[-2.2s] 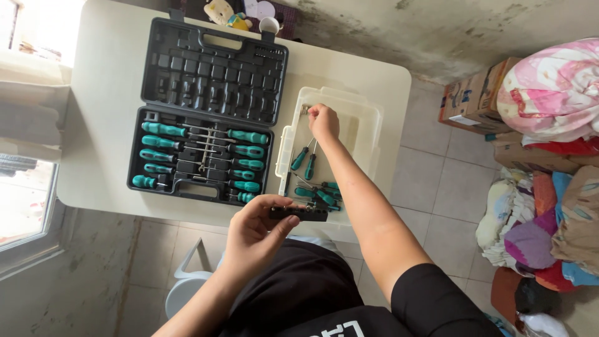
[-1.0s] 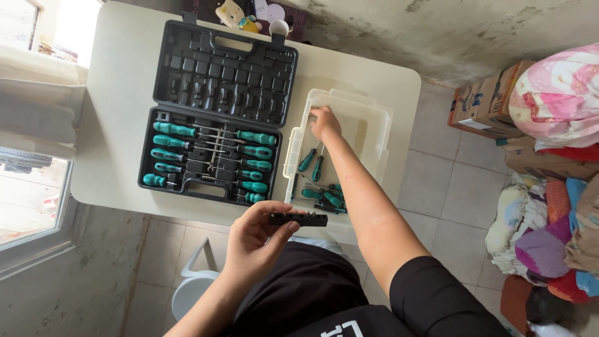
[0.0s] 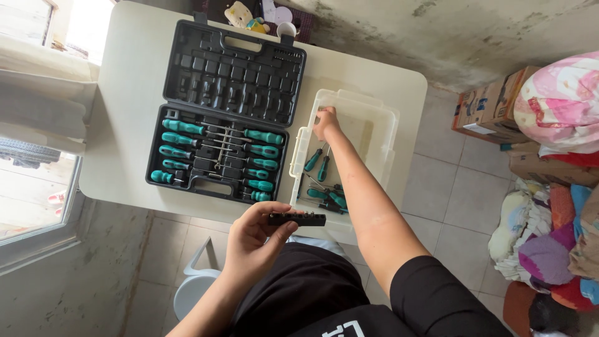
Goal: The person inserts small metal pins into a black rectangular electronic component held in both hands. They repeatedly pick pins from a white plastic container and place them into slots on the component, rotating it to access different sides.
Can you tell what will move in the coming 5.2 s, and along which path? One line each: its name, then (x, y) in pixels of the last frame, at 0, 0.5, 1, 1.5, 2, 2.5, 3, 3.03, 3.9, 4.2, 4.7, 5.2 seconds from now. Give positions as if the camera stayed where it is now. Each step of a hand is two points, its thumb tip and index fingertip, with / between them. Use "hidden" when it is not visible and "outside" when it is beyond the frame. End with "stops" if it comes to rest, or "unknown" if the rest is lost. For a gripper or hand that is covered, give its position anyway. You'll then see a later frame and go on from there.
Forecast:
black rectangular bit holder: (297, 219) (296, 219) (295, 218) (291, 216) (290, 216) (293, 215) (299, 222) (299, 222) (323, 238) (333, 247) (333, 252) (329, 249)
small metal screwdriver bit: hidden hidden hidden hidden (322, 117) (320, 111) (329, 126) (330, 128) (400, 239) (420, 272) (430, 300) (426, 295)
left hand: (294, 225)/(290, 210) (293, 224)/(289, 210) (292, 224)/(288, 209) (288, 223)/(284, 209) (287, 222)/(283, 208) (289, 222)/(284, 206) (295, 229)/(290, 213) (296, 230)/(291, 212) (321, 246)/(313, 224) (330, 256)/(323, 232) (329, 260)/(324, 238) (322, 256)/(311, 228)
right hand: (309, 123)/(315, 116) (314, 128)/(312, 119) (322, 122)/(318, 111) (323, 119)/(320, 116) (325, 121)/(323, 113) (322, 116)/(318, 108) (330, 133)/(326, 121) (331, 135)/(327, 123) (396, 252)/(392, 225) (416, 286)/(409, 255) (425, 307)/(417, 288) (420, 302)/(410, 287)

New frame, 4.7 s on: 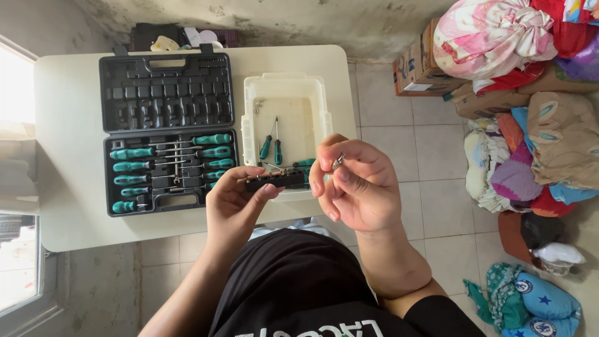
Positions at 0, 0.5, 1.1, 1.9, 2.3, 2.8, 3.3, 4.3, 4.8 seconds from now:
small metal screwdriver bit: (339, 161) (336, 160) (322, 161) (322, 160) hidden hidden hidden hidden hidden
left hand: (273, 187)/(264, 172) (265, 186)/(248, 166) (268, 188)/(247, 175) (267, 189)/(246, 175) (264, 188)/(241, 173) (265, 191)/(240, 173) (272, 195)/(247, 176) (275, 195)/(252, 180) (276, 186)/(256, 164)
right hand: (339, 171)/(324, 154) (335, 168)/(320, 157) (317, 169)/(313, 155) (315, 167)/(313, 155) (331, 167)/(316, 169) (286, 204)/(282, 203) (275, 200)/(271, 192) (281, 186)/(279, 189) (283, 188)/(288, 169)

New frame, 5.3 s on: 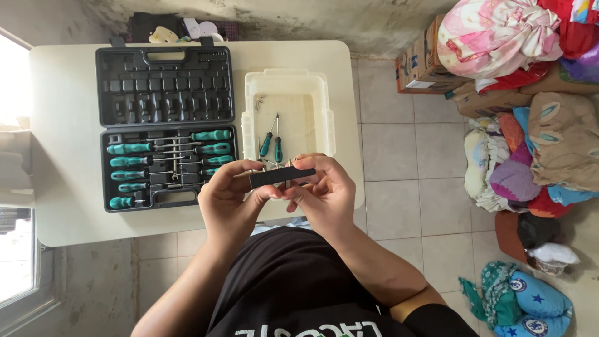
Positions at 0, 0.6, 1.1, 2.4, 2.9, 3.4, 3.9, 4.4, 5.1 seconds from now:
black rectangular bit holder: (283, 175) (285, 187) (286, 177) (288, 185) stops
left hand: (280, 190)/(260, 164) (284, 198)/(270, 174) (278, 185)/(261, 159) (284, 187)/(268, 180) (287, 189)/(271, 184) (285, 193)/(269, 187) (285, 191)/(264, 180) (288, 194)/(270, 183) (290, 190)/(282, 178)
right hand: (286, 189)/(298, 168) (285, 192)/(301, 184) (287, 184)/(297, 170) (291, 190)/(309, 172) (295, 192)/(312, 179) (294, 188)/(311, 173) (296, 187)/(306, 172) (298, 186)/(302, 173) (299, 192)/(301, 172)

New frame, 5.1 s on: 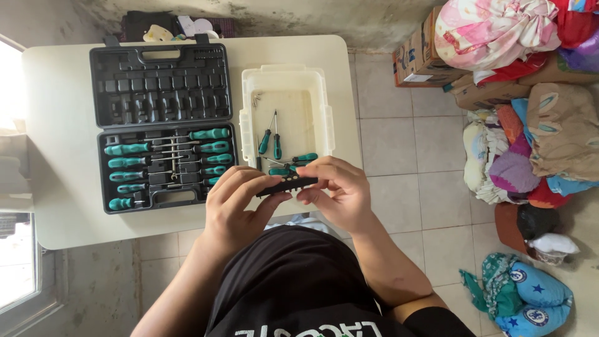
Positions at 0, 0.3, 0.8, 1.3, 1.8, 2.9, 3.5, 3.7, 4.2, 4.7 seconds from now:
black rectangular bit holder: (287, 185) (288, 188) (287, 195) (290, 201) (291, 201) (285, 198) stops
left hand: (287, 189)/(278, 177) (286, 192)/(279, 180) (289, 199)/(280, 190) (289, 208)/(278, 199) (293, 205)/(282, 196) (291, 205)/(280, 188) (290, 209)/(284, 187) (290, 210)/(286, 186) stops
right hand: (296, 191)/(298, 170) (292, 190)/(297, 169) (297, 192)/(300, 180) (297, 198)/(301, 187) (300, 201)/(305, 185) (289, 197)/(291, 186) (298, 202)/(299, 191) (298, 201)/(299, 191) (297, 199)/(298, 190) (297, 198)/(297, 184)

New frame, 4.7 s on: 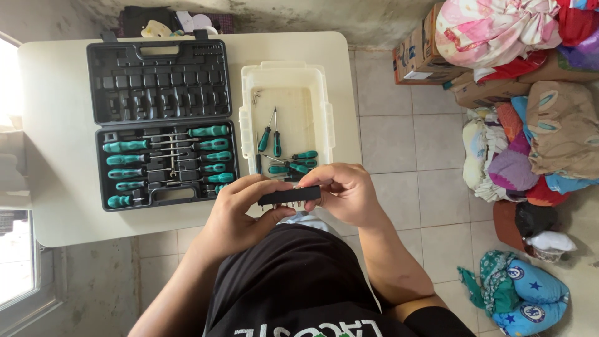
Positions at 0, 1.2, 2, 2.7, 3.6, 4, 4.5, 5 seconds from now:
black rectangular bit holder: (289, 196) (286, 186) (283, 185) (283, 186) (286, 185) (287, 186) (286, 178) (287, 172)
left hand: (294, 209)/(292, 186) (292, 204)/(282, 177) (288, 195)/(283, 171) (289, 192)/(284, 170) (278, 192)/(286, 172) (285, 195)/(287, 174) (274, 186)/(280, 172) (277, 180)/(277, 164)
right hand: (299, 197)/(300, 183) (303, 196)/(303, 175) (296, 196)/(295, 169) (297, 190)/(296, 174) (303, 191)/(300, 175) (296, 192)/(297, 174) (307, 177)/(297, 167) (303, 178)/(303, 157)

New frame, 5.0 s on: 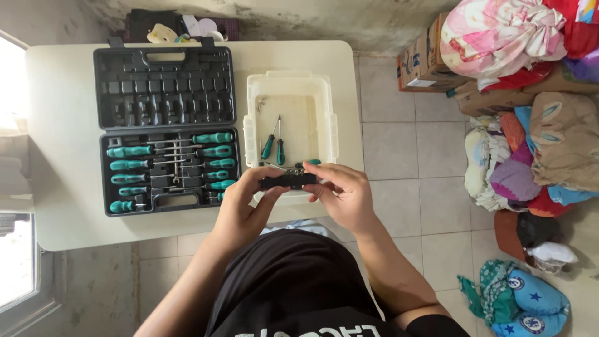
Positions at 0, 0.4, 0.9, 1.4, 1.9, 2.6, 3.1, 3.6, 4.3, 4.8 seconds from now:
black rectangular bit holder: (288, 181) (289, 180) (290, 180) (290, 180) (313, 171) (323, 165) (323, 163) (323, 162) stops
left hand: (278, 188)/(279, 172) (274, 190)/(265, 166) (277, 187)/(275, 171) (274, 190)/(269, 175) (264, 151)/(275, 152) (281, 130)/(283, 127) (267, 123)/(269, 123) (262, 132)/(257, 122) (256, 131)/(253, 129) (263, 126)/(258, 124)
right hand: (304, 186)/(305, 166) (306, 184)/(309, 165) (304, 180)/(310, 168) (308, 185)/(312, 165) (329, 177)/(334, 159) (340, 170)/(347, 155) (341, 168)/(348, 152) (340, 167)/(348, 152) (342, 169)/(349, 155) (347, 169)/(354, 153)

